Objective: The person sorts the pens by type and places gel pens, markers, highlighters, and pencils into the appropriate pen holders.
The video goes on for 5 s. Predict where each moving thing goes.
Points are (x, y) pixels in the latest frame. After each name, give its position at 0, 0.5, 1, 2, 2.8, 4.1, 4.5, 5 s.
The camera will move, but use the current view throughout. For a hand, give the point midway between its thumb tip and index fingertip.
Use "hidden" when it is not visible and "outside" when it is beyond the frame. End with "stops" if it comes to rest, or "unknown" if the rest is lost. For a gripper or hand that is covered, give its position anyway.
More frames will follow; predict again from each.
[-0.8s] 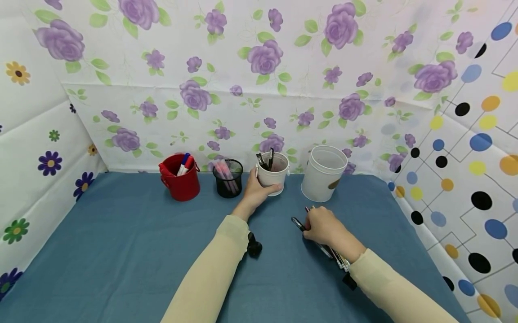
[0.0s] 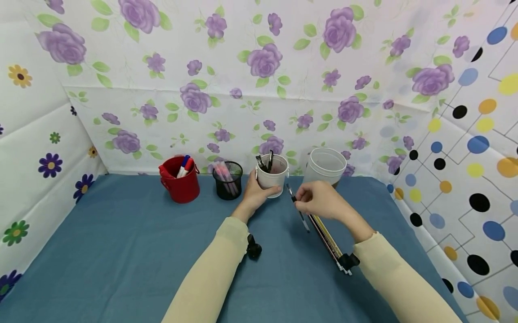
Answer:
black gel pen: (299, 209) (293, 166) (287, 147) (277, 156) (271, 161) hidden hidden hidden
right hand: (292, 203) (291, 164) (284, 145) (275, 159) (272, 162) (315, 177) (332, 188) (342, 192)

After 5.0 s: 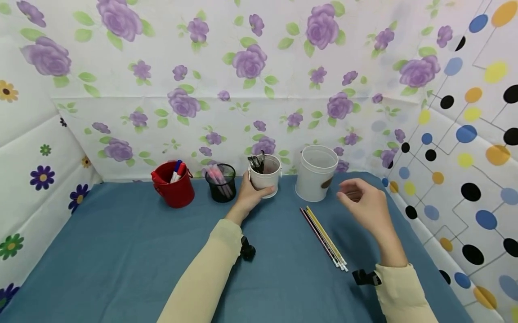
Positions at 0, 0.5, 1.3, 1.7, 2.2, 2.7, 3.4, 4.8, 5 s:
left hand: (261, 176) (259, 177) (254, 189) (267, 189) (290, 183) (300, 178) (307, 171) stops
right hand: (333, 189) (341, 190) (341, 191) (341, 191) (338, 192) (331, 197) (328, 203) (309, 231) (309, 233)

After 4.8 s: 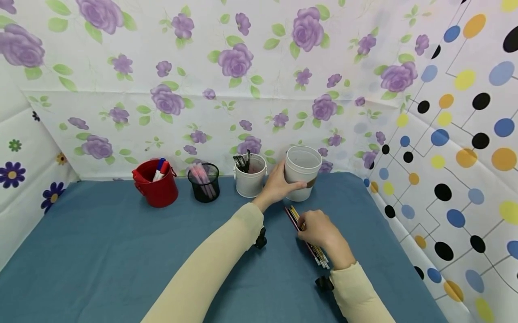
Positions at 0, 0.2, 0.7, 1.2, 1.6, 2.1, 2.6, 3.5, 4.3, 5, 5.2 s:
dark red pencil: (301, 233) (298, 233) (295, 233) (303, 231) (315, 214) (323, 191) (336, 172) (312, 141) (317, 164) stops
right hand: (293, 230) (293, 232) (292, 234) (299, 231) (310, 212) (317, 190) (330, 173) (308, 145) (302, 150) (299, 204) (296, 216)

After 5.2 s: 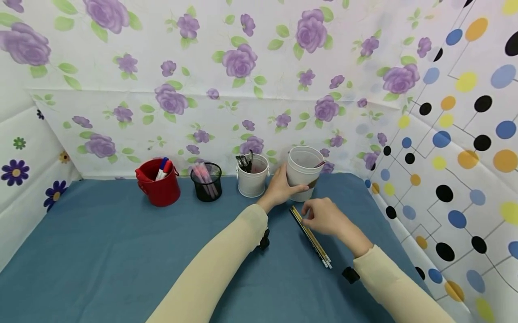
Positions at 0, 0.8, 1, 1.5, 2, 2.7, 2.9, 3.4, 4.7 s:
black pencil: (308, 238) (303, 236) (302, 235) (306, 231) (312, 204) (326, 134) (323, 132) (317, 139) (310, 156)
right hand: (298, 216) (299, 233) (297, 235) (302, 230) (310, 201) (322, 138) (319, 136) (314, 142) (313, 179)

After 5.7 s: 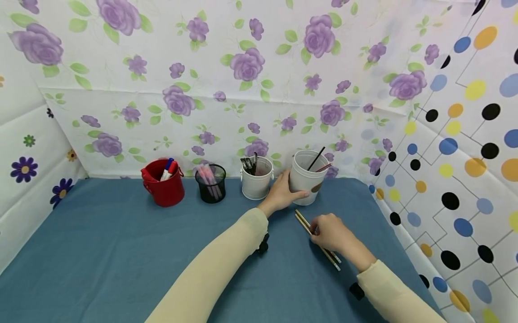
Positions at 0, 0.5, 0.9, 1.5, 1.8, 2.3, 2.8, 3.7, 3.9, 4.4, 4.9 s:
yellow pencil: (316, 241) (315, 242) (320, 236) (328, 184) (337, 146) (326, 136) (320, 139) (310, 162) stops
right hand: (305, 233) (306, 237) (311, 227) (323, 181) (331, 147) (325, 135) (317, 143) (316, 150) (316, 159) (316, 204) (309, 228)

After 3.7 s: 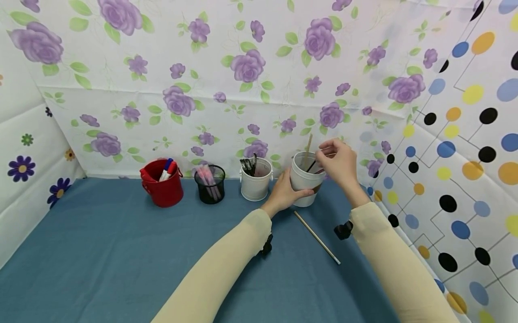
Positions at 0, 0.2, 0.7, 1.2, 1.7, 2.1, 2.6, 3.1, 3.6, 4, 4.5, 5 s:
yellow pencil: (316, 238) (316, 238) (316, 238) (316, 237) (316, 238) (320, 239) (325, 206) (336, 151) (323, 142) (319, 143) (312, 160) (312, 160)
right hand: (315, 151) (315, 161) (315, 205) (308, 229) (308, 236) (313, 237) (320, 204) (328, 156) (319, 146) (314, 148) (313, 150) (322, 156)

